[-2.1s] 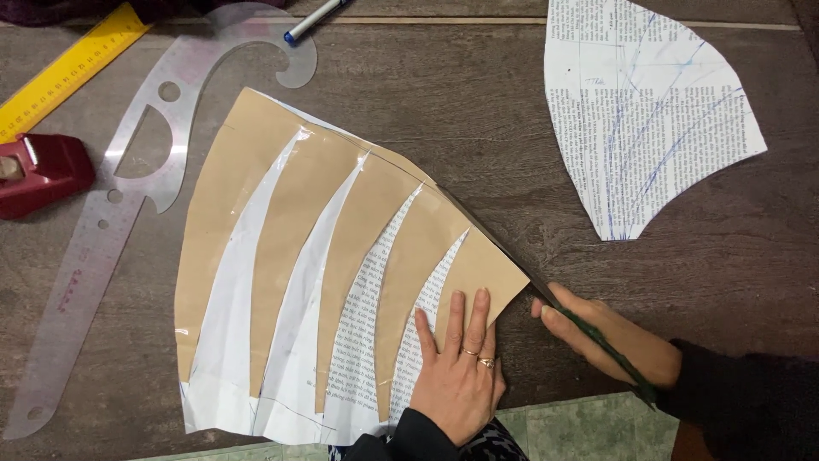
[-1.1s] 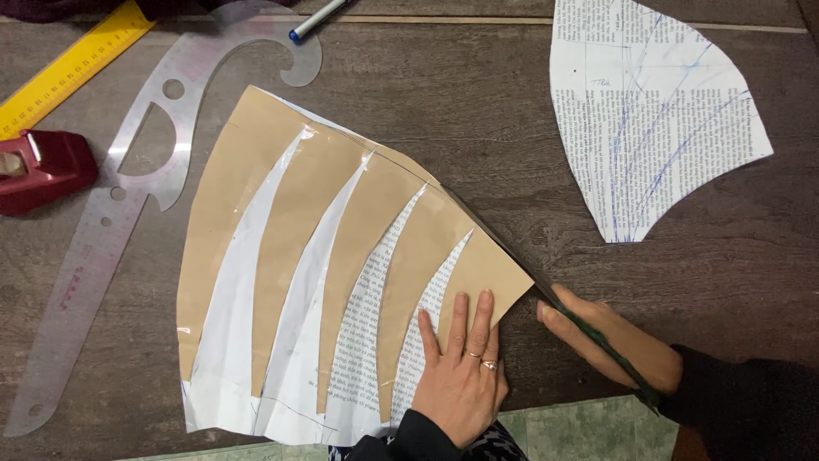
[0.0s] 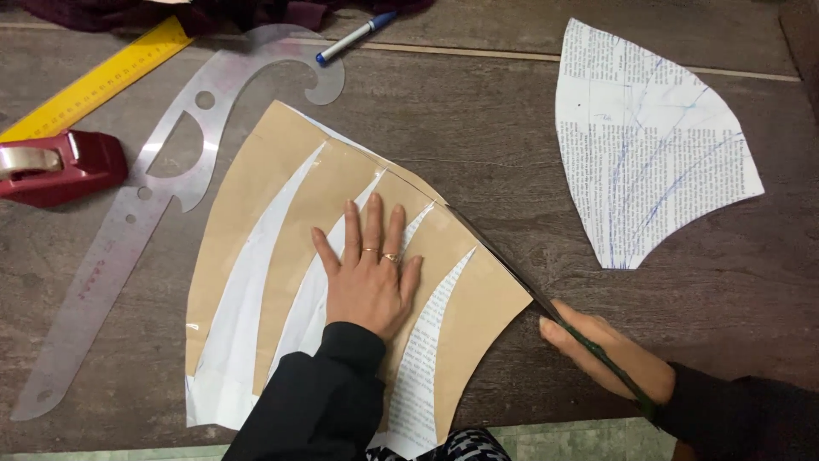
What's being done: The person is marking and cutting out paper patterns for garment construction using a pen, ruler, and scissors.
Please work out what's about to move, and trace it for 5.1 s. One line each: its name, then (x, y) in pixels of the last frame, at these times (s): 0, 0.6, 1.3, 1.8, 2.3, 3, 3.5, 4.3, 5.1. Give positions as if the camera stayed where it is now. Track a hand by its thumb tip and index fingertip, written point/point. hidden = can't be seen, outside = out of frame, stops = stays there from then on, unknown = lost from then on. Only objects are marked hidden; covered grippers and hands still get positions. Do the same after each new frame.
green-handled scissors: (555, 315) (558, 312) (544, 291) (536, 276) (529, 273) (527, 266) (526, 263) (500, 243) (478, 228)
left hand: (419, 259)/(399, 207) (419, 258)/(400, 207) (421, 259)/(394, 205) (422, 259)/(392, 206) (421, 260)/(392, 203) (419, 257)/(383, 204) (419, 258)/(382, 204) (421, 258)/(383, 205) (353, 196)/(325, 146)
right hand: (559, 348)/(546, 305) (552, 323)/(550, 296) (536, 303)/(526, 279) (525, 281)/(531, 268) (527, 285)/(528, 261) (517, 282)/(494, 261) (515, 278)/(502, 256) (472, 246)/(479, 237) (455, 234)/(465, 231)

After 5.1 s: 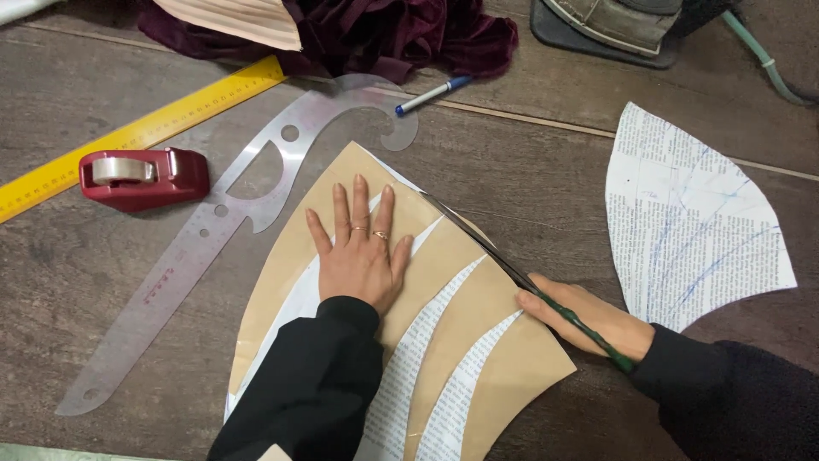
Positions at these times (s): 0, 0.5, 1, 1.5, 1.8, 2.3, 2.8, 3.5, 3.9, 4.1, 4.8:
green-handled scissors: (529, 286) (527, 284) (501, 264) (501, 262) (480, 245) (474, 242) (554, 240) (694, 345) (672, 350) (667, 351) (590, 227)
thin paper offcut strips: hidden hidden hidden hidden hidden hidden (440, 208) (478, 219) (492, 252) (487, 252) (501, 243)
left hand: (410, 237)/(391, 187) (408, 237)/(389, 188) (408, 236)/(384, 186) (408, 236)/(384, 186) (408, 236)/(383, 185) (407, 237)/(382, 186) (404, 238)/(382, 191) (477, 206)/(467, 203) (479, 257)/(487, 243) (490, 255)/(481, 248) (479, 234)/(484, 229)
right hand: (511, 291)/(510, 284) (515, 287)/(503, 281) (479, 263)/(487, 292) (485, 270)/(492, 294) (465, 252)/(478, 273) (461, 249)/(476, 275) (534, 267)/(560, 263) (664, 381)/(681, 372) (644, 385)/(659, 367) (634, 379)/(652, 363) (570, 260)/(598, 233)

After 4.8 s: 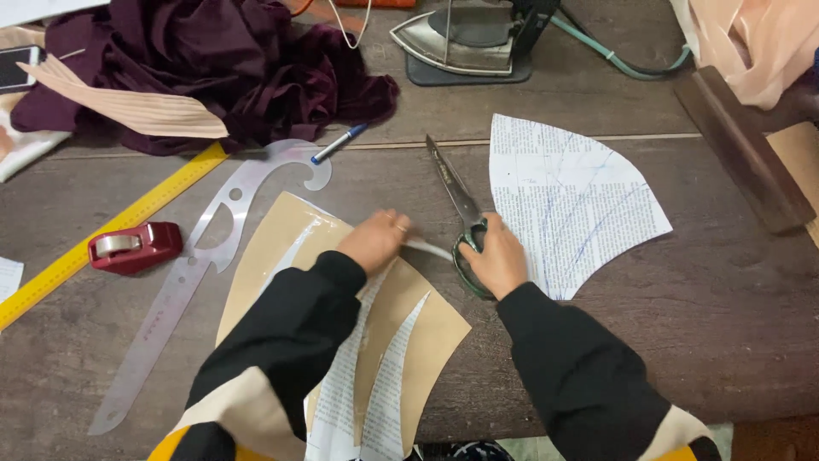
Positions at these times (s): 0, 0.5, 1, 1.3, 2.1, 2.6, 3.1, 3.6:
green-handled scissors: (467, 215) (440, 187) (430, 199) (430, 199) (438, 192) (506, 182) (695, 220) (685, 219)
brown and white slashed paper pattern: (333, 329) (333, 329) (333, 329) (333, 329) (333, 332) (349, 327) (368, 284) (387, 281)
thin paper offcut strips: (416, 243) (349, 244) (355, 300) (310, 334) (265, 355) (244, 365) (295, 350) (306, 383)
left hand: (399, 240)/(402, 235) (341, 252)/(342, 242) (351, 288)/(360, 279) (291, 308)/(310, 292) (248, 316)/(220, 314) (248, 322)/(233, 332) (276, 311)/(273, 328) (265, 330)/(276, 330)
right hand: (463, 245)/(484, 219) (434, 212)/(456, 189) (347, 284)/(343, 272) (298, 330)/(288, 326) (455, 240)/(467, 208) (515, 216)/(539, 197) (684, 243)/(715, 237) (679, 240)/(703, 235)

